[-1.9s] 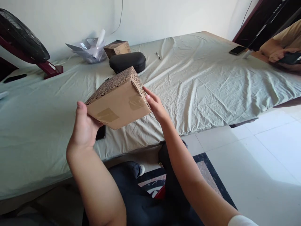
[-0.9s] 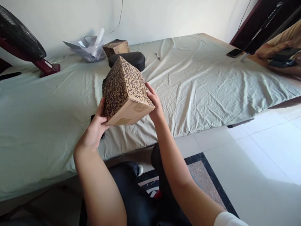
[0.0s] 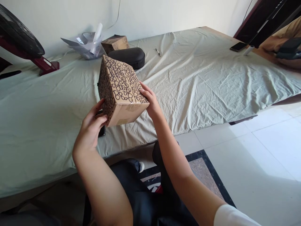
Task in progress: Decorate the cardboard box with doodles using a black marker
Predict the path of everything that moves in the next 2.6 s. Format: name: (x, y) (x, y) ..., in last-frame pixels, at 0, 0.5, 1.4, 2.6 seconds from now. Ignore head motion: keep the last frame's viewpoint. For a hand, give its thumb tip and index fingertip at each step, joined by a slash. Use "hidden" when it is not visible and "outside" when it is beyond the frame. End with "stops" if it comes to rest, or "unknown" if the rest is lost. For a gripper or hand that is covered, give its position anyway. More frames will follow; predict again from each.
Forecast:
doodled cardboard box: (122, 92) (120, 93) (112, 90) (107, 91)
left hand: (107, 115)/(103, 100) (104, 110)/(106, 103) (101, 110)/(103, 98) (103, 113)/(86, 94)
right hand: (139, 88)/(135, 81) (136, 88)/(132, 81) (130, 94)/(127, 80) (135, 107)/(132, 100)

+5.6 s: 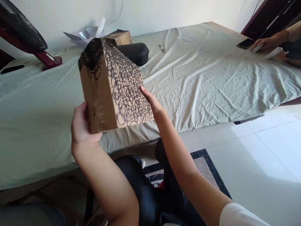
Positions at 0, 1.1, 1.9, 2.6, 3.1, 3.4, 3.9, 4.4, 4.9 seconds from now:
doodled cardboard box: (114, 87) (104, 92) (103, 102) (108, 103) (109, 103) (108, 103) (114, 97) (110, 106) (109, 105)
black marker: hidden hidden (150, 104) (142, 100) (144, 100) (146, 91) (142, 90) (122, 93) (134, 83)
black marker cap: hidden hidden hidden (137, 98) (138, 104) stops
left hand: (89, 101)/(96, 91) (106, 111)/(89, 85) (114, 110)/(77, 87) (122, 109)/(88, 89) (123, 108)/(89, 90) (123, 108)/(89, 90) (136, 100)/(106, 89) (138, 108)/(102, 100) (137, 110)/(97, 99)
right hand: (137, 88)/(129, 94) (129, 106)/(129, 86) (130, 91)/(126, 93) (144, 101)/(142, 102) (146, 100)/(140, 100) (145, 96)/(140, 88) (125, 85)/(122, 82) (114, 93)/(112, 90) (127, 80)/(126, 76)

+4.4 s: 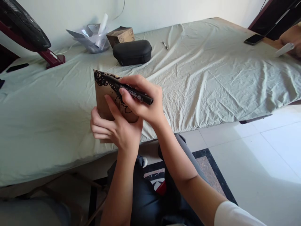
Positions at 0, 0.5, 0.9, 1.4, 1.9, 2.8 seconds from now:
doodled cardboard box: (114, 104) (113, 102) (105, 104) stops
black marker: (129, 90) (142, 79) (148, 95) (153, 112) (149, 108) (144, 103)
left hand: (142, 106)/(106, 98) (141, 108)/(100, 96) (124, 108)/(84, 100) stops
right hand: (119, 90)/(117, 87) (133, 76)/(131, 72) (151, 100)/(147, 95) (153, 113)/(149, 113) unknown

